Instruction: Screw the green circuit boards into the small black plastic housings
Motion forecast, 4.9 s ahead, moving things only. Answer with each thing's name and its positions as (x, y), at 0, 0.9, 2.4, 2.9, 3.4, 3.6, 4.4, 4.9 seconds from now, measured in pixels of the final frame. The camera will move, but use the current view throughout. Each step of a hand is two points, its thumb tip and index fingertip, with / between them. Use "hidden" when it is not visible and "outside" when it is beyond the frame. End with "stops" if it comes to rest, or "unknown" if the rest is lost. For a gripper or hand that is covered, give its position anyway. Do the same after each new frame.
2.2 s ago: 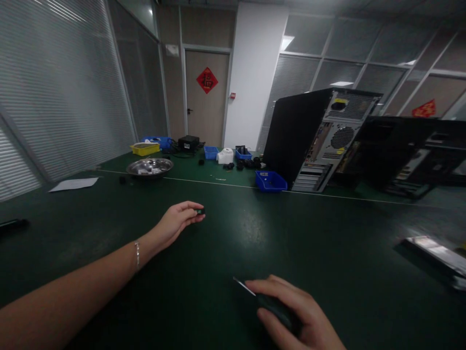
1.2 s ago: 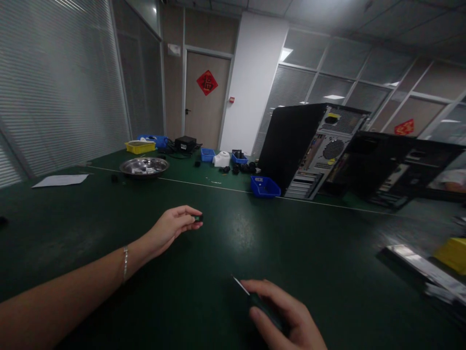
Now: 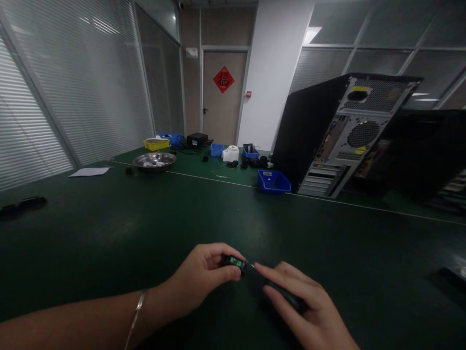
green-handled screwdriver: (280, 292) (272, 296) (279, 303) stops
small black plastic housing: (236, 263) (233, 268) (238, 268) (235, 257) (236, 266) (239, 273) (239, 275) (232, 273)
small green circuit board: (236, 262) (234, 267) (237, 266) (234, 264) (235, 268) (238, 276) (237, 274) (236, 273)
left hand: (242, 277)/(246, 265) (241, 281)/(247, 264) (242, 277)/(247, 267) (239, 276)/(243, 258) (238, 273)/(244, 279) (239, 282)/(244, 288) (240, 273)/(236, 292) (240, 283)/(244, 273)
right hand: (266, 289)/(250, 263) (261, 298)/(245, 270) (263, 302)/(245, 274) (265, 300)/(248, 272) (267, 302)/(250, 273) (266, 304)/(249, 275) (266, 306)/(246, 276) (265, 303)/(247, 273)

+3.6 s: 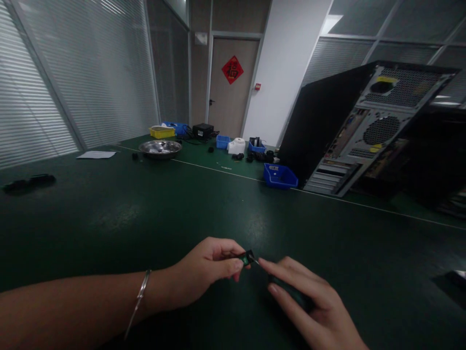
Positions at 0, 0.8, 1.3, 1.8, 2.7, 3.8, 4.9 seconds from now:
green-handled screwdriver: (285, 287) (283, 290) (283, 287) (285, 285) (281, 291) (277, 298) (277, 298)
small black plastic housing: (245, 258) (245, 260) (238, 257) (246, 254) (241, 257) (240, 266) (234, 264)
left hand: (246, 265)/(250, 272) (247, 257)/(242, 275) (247, 267)/(250, 258) (242, 250)/(254, 250) (241, 267)/(253, 255) (241, 275)/(247, 267) (240, 279)/(248, 267)
right hand: (272, 289)/(256, 260) (271, 291)/(252, 261) (270, 288)/(254, 258) (272, 286)/(257, 254) (271, 291)/(252, 263) (268, 295)/(244, 272) (267, 296)/(243, 272)

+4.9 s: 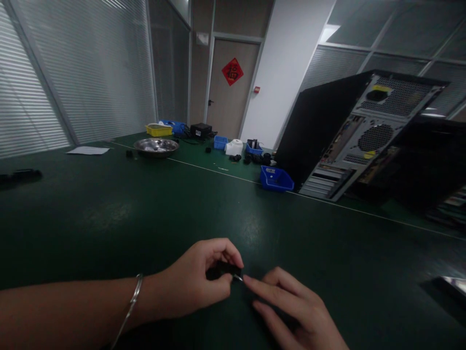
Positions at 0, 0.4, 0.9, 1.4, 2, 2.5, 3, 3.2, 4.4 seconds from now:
green-handled screwdriver: (271, 305) (272, 305) (273, 305) (276, 294) (277, 291) (278, 294) (278, 293) (276, 293) (281, 292)
small black plastic housing: (228, 269) (228, 269) (231, 265) (232, 257) (239, 262) (240, 266) (240, 264) (241, 265) (233, 248)
small green circuit board: hidden hidden (227, 264) (235, 259) (240, 263) (239, 266) (241, 265) (241, 266) (234, 254)
left hand: (233, 285)/(242, 272) (234, 286)/(240, 271) (239, 278)/(243, 268) (242, 273)/(245, 260) (241, 259)/(250, 260) (239, 260)/(250, 262) (242, 261)/(250, 260) (242, 263)/(250, 262) (239, 255)/(234, 244)
right hand: (261, 302)/(237, 277) (261, 303)/(238, 277) (262, 301)/(240, 276) (265, 294)/(246, 268) (264, 292)/(248, 265) (265, 293)/(248, 268) (264, 293)/(248, 267) (265, 293)/(248, 267) (264, 290)/(249, 263)

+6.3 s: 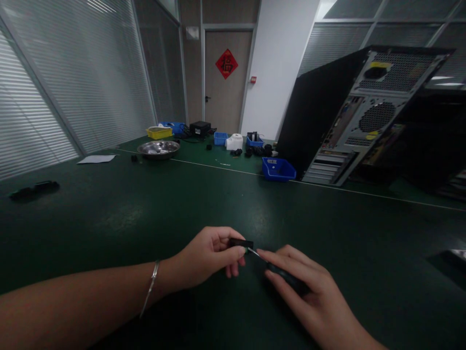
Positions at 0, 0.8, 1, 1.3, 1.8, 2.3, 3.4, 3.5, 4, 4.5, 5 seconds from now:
green-handled screwdriver: (282, 274) (284, 274) (285, 275) (283, 276) (284, 269) (285, 269) (277, 280) (276, 283) (284, 272) (285, 270) (287, 274)
small black plastic housing: (241, 244) (246, 247) (247, 249) (246, 247) (241, 234) (235, 234) (244, 242) (244, 243) (245, 246) (244, 238) (245, 245)
small green circuit board: (246, 249) (246, 249) (246, 250) (245, 248) (244, 240) (239, 240) (245, 242) (245, 244) (244, 249) (244, 239) (245, 246)
left hand: (247, 253)/(249, 251) (245, 248)/(256, 247) (245, 248)/(257, 250) (245, 245)/(254, 245) (245, 240)/(245, 232) (241, 242)/(236, 227) (247, 243)/(245, 232) (249, 249)/(247, 232) (251, 260)/(255, 234) (245, 243)/(250, 234) (247, 247)/(251, 240)
right hand: (270, 274)/(252, 252) (270, 273)/(253, 249) (270, 274)/(253, 249) (269, 275)/(253, 252) (271, 269)/(255, 246) (270, 268)/(256, 246) (271, 295)/(254, 260) (269, 292)/(251, 261) (278, 277)/(261, 252) (275, 269)/(257, 249) (276, 273)/(256, 252)

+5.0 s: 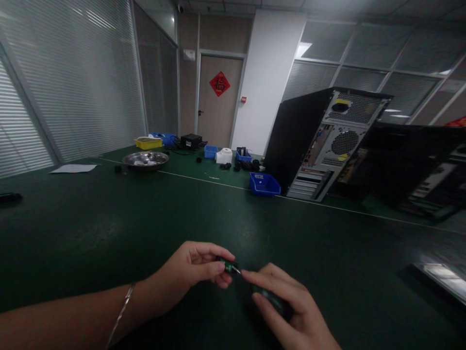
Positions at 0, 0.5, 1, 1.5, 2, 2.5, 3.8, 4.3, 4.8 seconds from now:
green-handled screwdriver: (268, 297) (269, 294) (265, 288) (273, 282) (270, 294) (260, 316) (269, 289) (269, 285) (271, 285)
small black plastic housing: (229, 265) (228, 266) (227, 261) (228, 310) (223, 309) (228, 285) (237, 306) (236, 300) (236, 294)
small green circuit board: (228, 267) (228, 267) (226, 256) (236, 308) (241, 322) hidden hidden (250, 282) (250, 282)
left hand: (229, 268)/(235, 260) (228, 270)/(234, 262) (228, 257)/(230, 253) (235, 301)/(240, 305) outside/(232, 298) (231, 310)/(238, 276) (236, 344)/(253, 295) (238, 332)/(253, 290) (237, 320)/(249, 282)
right hand: (258, 296)/(239, 273) (256, 294)/(240, 277) (259, 289)/(245, 271) (263, 281)/(250, 262) (253, 297)/(246, 293) (250, 319)/(242, 326) (254, 290)/(250, 283) (251, 288)/(244, 281) (250, 290)/(242, 277)

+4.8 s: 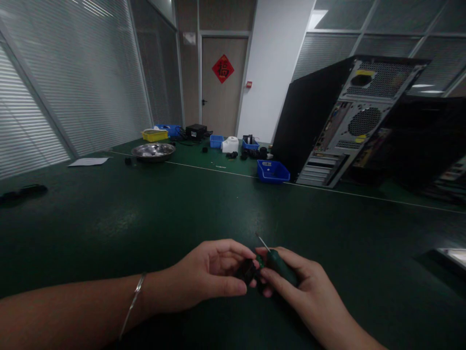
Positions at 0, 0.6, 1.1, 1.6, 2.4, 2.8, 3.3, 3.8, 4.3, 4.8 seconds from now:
green-handled screwdriver: (280, 265) (281, 282) (275, 284) (286, 277) (286, 268) (285, 268) (275, 263) (273, 273) stops
small black plastic housing: (246, 272) (248, 272) (247, 272) (245, 256) (163, 176) (160, 178) (222, 229) (229, 248) (230, 249) (234, 250)
small green circuit board: (260, 262) (255, 274) (253, 273) (247, 259) hidden hidden (221, 230) (230, 249) (231, 249) (233, 244)
left hand: (248, 295)/(259, 261) (261, 312)/(251, 260) (259, 310)/(250, 261) (256, 285)/(252, 244) (165, 174)/(170, 175) (162, 177)/(166, 176) (228, 237)/(235, 223) (236, 258)/(244, 247) (237, 263)/(251, 247) (241, 255)/(248, 244)
right hand: (260, 269)/(251, 257) (256, 281)/(247, 262) (256, 285)/(244, 265) (263, 276)/(256, 255) (265, 265)/(258, 258) (265, 267)/(259, 259) (270, 265)/(258, 244) (262, 274)/(249, 255) stops

